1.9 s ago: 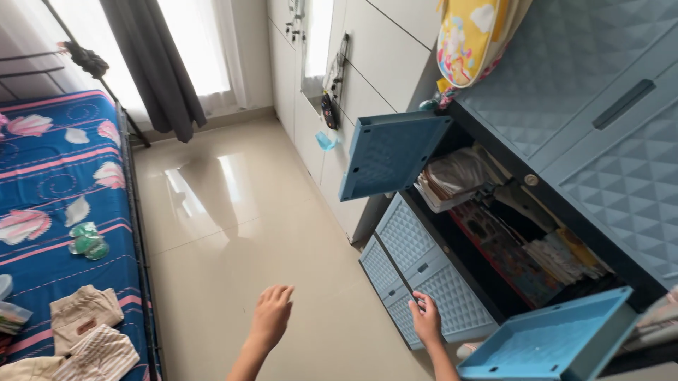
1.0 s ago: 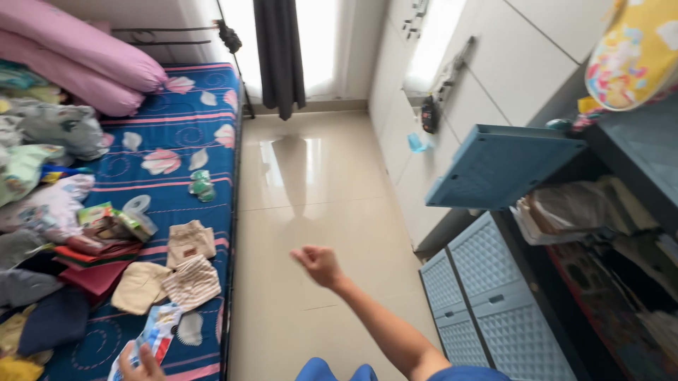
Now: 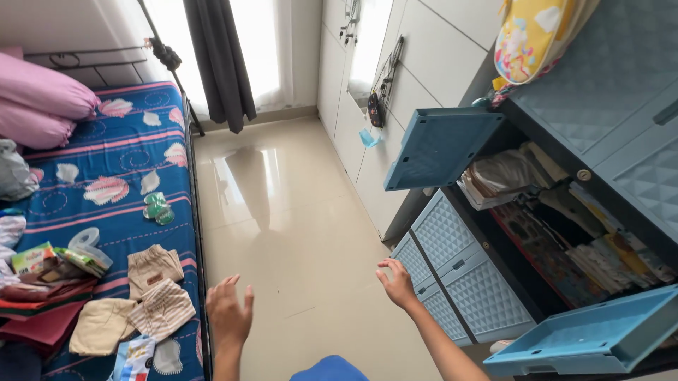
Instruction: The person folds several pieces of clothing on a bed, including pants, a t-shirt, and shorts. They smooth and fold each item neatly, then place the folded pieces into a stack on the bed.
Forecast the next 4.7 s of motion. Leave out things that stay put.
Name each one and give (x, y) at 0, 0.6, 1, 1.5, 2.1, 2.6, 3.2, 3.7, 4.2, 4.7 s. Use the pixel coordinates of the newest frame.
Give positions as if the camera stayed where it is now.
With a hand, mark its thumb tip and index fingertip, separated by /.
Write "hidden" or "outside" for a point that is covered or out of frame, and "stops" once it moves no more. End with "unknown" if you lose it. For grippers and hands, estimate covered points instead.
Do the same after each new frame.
light blue and white printed child's shirt: (132, 360) (132, 360) (132, 360) outside outside outside outside outside outside outside
left hand: (247, 289)/(235, 277) outside outside outside outside outside outside outside outside outside
right hand: (377, 270)/(377, 265) (198, 336)/(196, 331) outside (171, 354)/(161, 349) (85, 367)/(94, 360) (54, 362)/(58, 359) (107, 357)/(108, 351) (180, 340)/(184, 328) (142, 377)/outside (158, 344)/(154, 337)

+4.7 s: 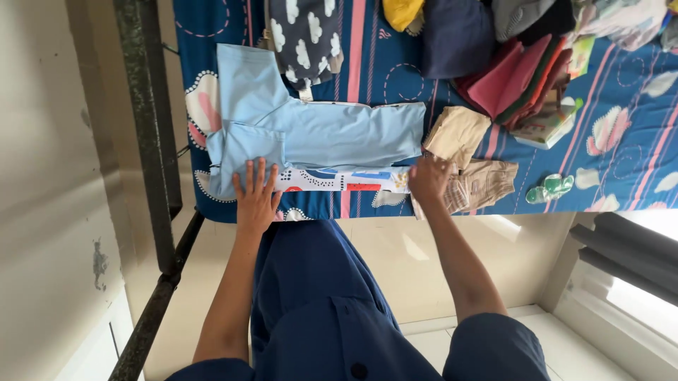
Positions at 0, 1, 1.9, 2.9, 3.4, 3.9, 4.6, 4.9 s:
light blue and white printed child's shirt: (312, 143) (304, 139) (310, 154) (309, 157) (308, 153) (309, 148) (305, 149) (310, 153)
left hand: (281, 187)/(276, 163) (242, 166)/(227, 165) (227, 155)/(223, 153) (208, 137)/(209, 123) (246, 190)/(252, 173) (242, 154)/(231, 143) (271, 157)/(265, 128) (275, 159)/(264, 128)
right hand: (408, 166)/(416, 161) (283, 191)/(274, 178) (407, 153)/(413, 152) (409, 143)/(416, 139) (273, 180)/(261, 172) (274, 146)/(277, 151) (297, 164)/(305, 138) (393, 149)/(423, 151)

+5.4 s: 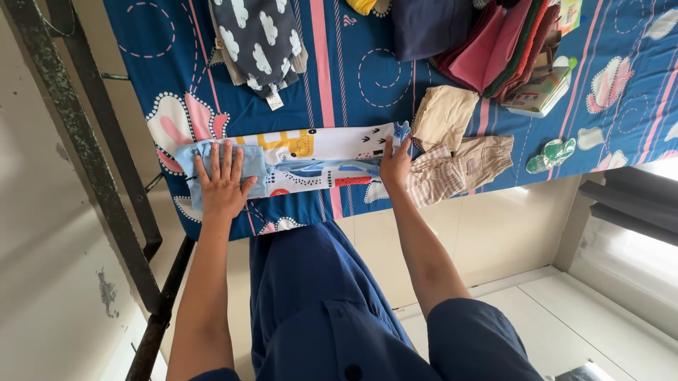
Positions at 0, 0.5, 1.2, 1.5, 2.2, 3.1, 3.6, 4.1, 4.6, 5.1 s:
light blue and white printed child's shirt: (291, 162) (263, 165) (266, 165) (265, 162) (266, 163) (318, 157) (324, 166) (290, 89) (255, 7) (266, 4)
navy hooded jacket: (432, 26) (432, 26) (432, 26) (432, 26) (432, 26) (432, 26) (432, 26) (432, 26) (432, 26) (435, 10)
left hand: (258, 174)/(241, 142) (290, 170)/(289, 154) (312, 186)/(308, 182) (258, 181)/(251, 173) (216, 168)/(191, 169) (304, 175)/(283, 162) (320, 164)/(305, 154) (276, 118)/(241, 87) (263, 61)/(212, 27) (295, 24)/outside
right hand: (388, 135)/(406, 135) (307, 186)/(314, 163) (333, 176)/(330, 181) (317, 190)/(312, 170) (292, 176)/(298, 145) (346, 163)/(350, 171) (343, 170)/(321, 183) (292, 104)/(306, 77) (279, 25)/outside (402, 55)/(437, 11)

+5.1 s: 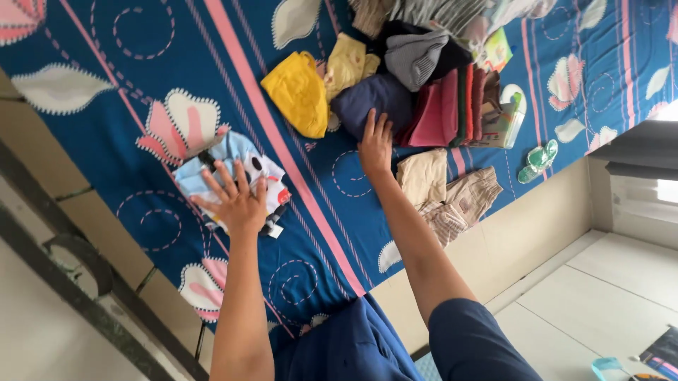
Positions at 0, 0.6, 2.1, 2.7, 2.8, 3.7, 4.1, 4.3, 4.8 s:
light blue and white printed child's shirt: (233, 180) (241, 196) (240, 213) stops
navy hooded jacket: (373, 106) (353, 205) (386, 249) (328, 275) (332, 274) (334, 258) (335, 266) (332, 264) (331, 283)
left hand: (262, 176)/(235, 157) (267, 199)/(239, 177) (344, 251)/(328, 237) (291, 303)/(261, 288) (294, 299)/(288, 280) (296, 274)/(290, 265) (307, 299)/(303, 303) (306, 307)/(293, 285) (315, 334)/(314, 329)
right hand: (360, 143)/(374, 107) (373, 228)/(376, 214) (429, 264)/(436, 255) (379, 259)/(391, 242) (378, 260)/(385, 243) (365, 242)/(374, 236) (381, 257)/(384, 252) (377, 265)/(382, 250) (382, 305)/(388, 289)

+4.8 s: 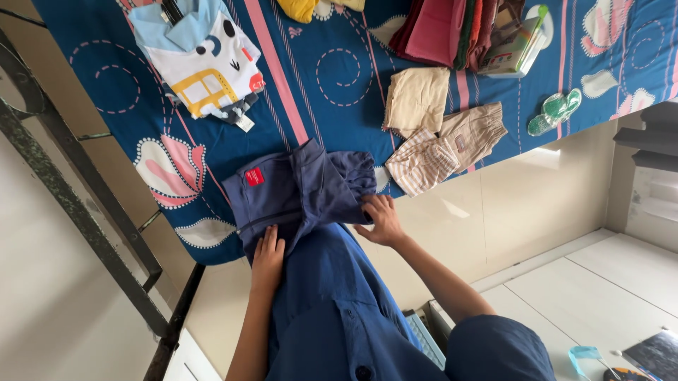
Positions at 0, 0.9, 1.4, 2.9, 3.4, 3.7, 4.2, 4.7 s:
navy hooded jacket: (303, 194) (304, 201) (312, 236) (301, 177) (295, 147) (287, 162) (272, 163) (280, 167)
left hand: (281, 248)/(280, 241) (281, 253)/(287, 242) (235, 298)/(240, 289) (277, 188)/(268, 166) (202, 126)/(196, 113) (229, 196)/(204, 205) (205, 193)/(192, 196) (193, 222)/(193, 221)
right hand: (353, 226)/(362, 211) (359, 219)/(345, 210) (408, 232)/(399, 221) (366, 220)/(372, 222) (362, 211)/(365, 204) (380, 149)/(362, 165) (366, 115)/(335, 116) (392, 143)/(377, 167)

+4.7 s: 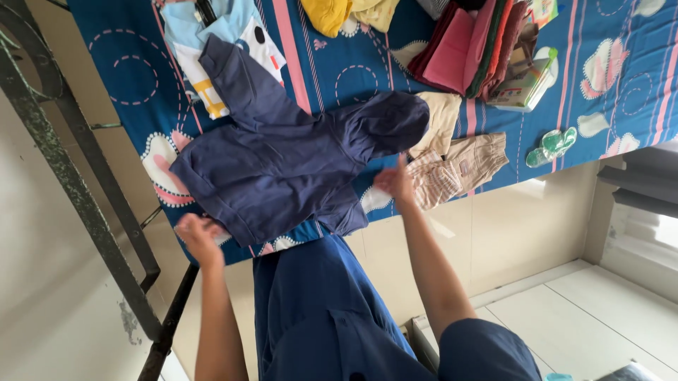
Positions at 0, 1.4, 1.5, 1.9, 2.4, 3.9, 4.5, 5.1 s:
navy hooded jacket: (286, 164) (295, 162) (294, 163) (295, 163) (297, 166) (295, 161) (292, 170) (324, 173)
left hand: (194, 211)/(192, 210) (238, 229)/(230, 229) (232, 228)/(226, 228) (223, 231)/(213, 236) (246, 204)/(232, 216) (253, 221)/(266, 209) (217, 180)/(207, 165) (233, 217)/(231, 216)
right hand: (401, 152)/(382, 174) (344, 165)/(349, 156) (339, 159)/(344, 151) (341, 172)/(352, 165) (345, 176)/(358, 170) (339, 195)/(342, 177) (247, 92)/(274, 89) (349, 199)/(352, 191)

